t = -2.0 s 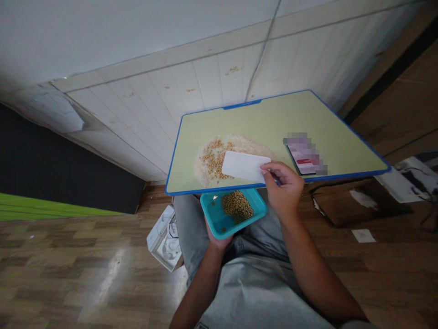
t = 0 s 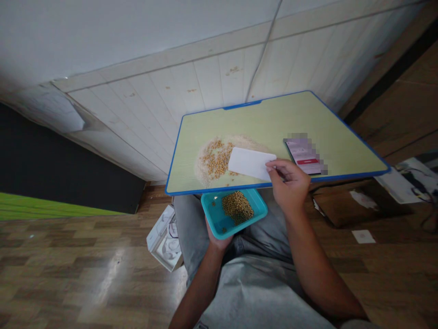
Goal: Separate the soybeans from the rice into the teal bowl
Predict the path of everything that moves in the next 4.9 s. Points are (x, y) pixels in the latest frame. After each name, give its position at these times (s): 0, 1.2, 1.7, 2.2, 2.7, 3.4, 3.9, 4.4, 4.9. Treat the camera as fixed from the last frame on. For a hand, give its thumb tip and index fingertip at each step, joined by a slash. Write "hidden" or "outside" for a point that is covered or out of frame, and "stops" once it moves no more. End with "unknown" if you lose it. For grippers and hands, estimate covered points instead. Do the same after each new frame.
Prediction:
white plastic card: (252, 164) (239, 171) (238, 173) (238, 173) (237, 174) (236, 175) (237, 173) (233, 176) (237, 171)
right hand: (269, 167)/(265, 166) (257, 173)/(251, 175) (257, 174)/(251, 175) (257, 174)/(250, 175) (256, 174)/(250, 175) (255, 175)/(250, 177) (256, 174)/(249, 175) (251, 175)/(245, 177) (255, 173)/(250, 174)

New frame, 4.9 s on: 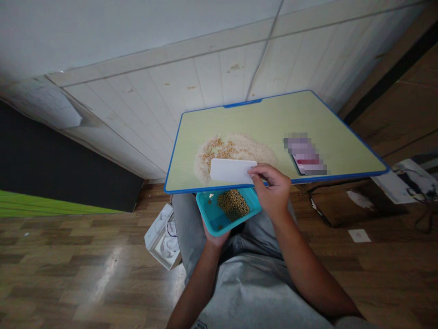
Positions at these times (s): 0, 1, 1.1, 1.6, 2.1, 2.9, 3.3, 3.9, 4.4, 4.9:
white plastic card: (233, 171) (261, 150) (264, 149) (258, 155) (254, 157) (253, 156) (253, 156) (249, 160) (247, 161) (245, 164)
right hand: (252, 173)/(246, 174) (275, 160)/(272, 158) (278, 160)/(275, 158) (273, 163)/(269, 162) (270, 164)/(266, 164) (269, 165)/(264, 165) (270, 165)/(264, 165) (266, 166)/(262, 167) (265, 166)/(260, 168) (263, 168)/(258, 169)

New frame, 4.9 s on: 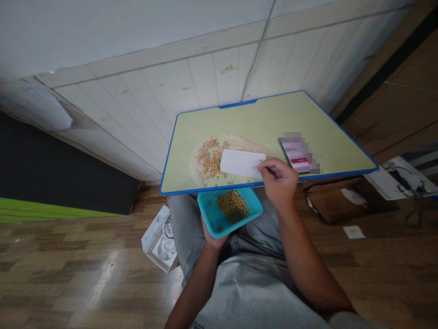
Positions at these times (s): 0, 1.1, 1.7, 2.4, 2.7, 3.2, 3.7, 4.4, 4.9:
white plastic card: (243, 164) (240, 167) (239, 168) (236, 172) (235, 173) (242, 165) (242, 165) (235, 168) (230, 172)
right hand: (261, 168)/(256, 169) (258, 169)/(254, 171) (256, 169)/(253, 171) (253, 170)/(250, 173) (252, 170)/(250, 174) (260, 167)/(256, 170) (259, 168)/(255, 171) (253, 171)/(249, 173) (249, 173)/(244, 176)

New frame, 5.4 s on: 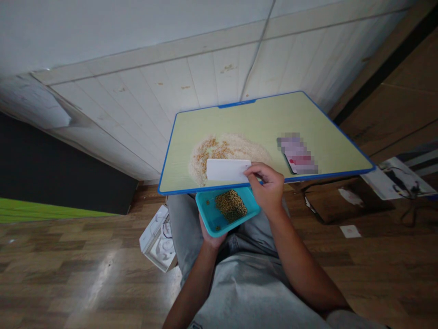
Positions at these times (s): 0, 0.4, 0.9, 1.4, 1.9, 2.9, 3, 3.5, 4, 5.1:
white plastic card: (229, 170) (221, 174) (232, 165) (229, 163) (238, 151) (242, 146) (244, 146) (239, 151) (238, 156) (232, 168)
right hand: (248, 173)/(243, 176) (240, 175)/(236, 181) (249, 171)/(244, 174) (246, 167)/(241, 168) (252, 153)/(249, 137) (258, 152)/(255, 138) (258, 152)/(255, 138) (255, 155)/(250, 142) (254, 157)/(249, 145) (248, 166)/(242, 153)

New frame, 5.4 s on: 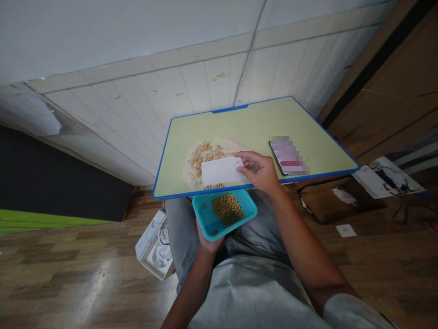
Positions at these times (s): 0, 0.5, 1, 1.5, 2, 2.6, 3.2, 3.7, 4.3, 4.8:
white plastic card: (222, 171) (222, 172) (222, 173) (223, 174) (224, 169) (220, 168) (209, 178) (215, 168) (213, 175) (219, 174)
right hand: (237, 168)/(231, 157) (237, 169)/(231, 157) (237, 171)/(230, 159) (236, 172)/(231, 160) (236, 169)/(232, 156) (233, 169)/(230, 156) (223, 175)/(218, 166) (229, 169)/(225, 158) (227, 173)/(222, 164) (234, 172)/(231, 162)

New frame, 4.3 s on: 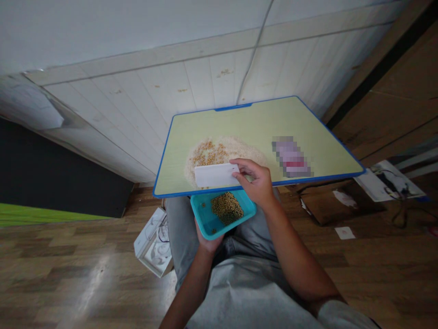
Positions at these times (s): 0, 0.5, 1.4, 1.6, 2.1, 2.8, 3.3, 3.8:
white plastic card: (217, 175) (224, 174) (227, 169) (235, 167) (256, 155) (248, 159) (243, 161) (241, 162)
right hand: (232, 174)/(227, 164) (239, 172)/(236, 162) (242, 173)/(238, 160) (250, 171)/(247, 157) (269, 163)/(273, 149) (262, 165)/(263, 151) (258, 166)/(257, 153) (255, 168)/(253, 154)

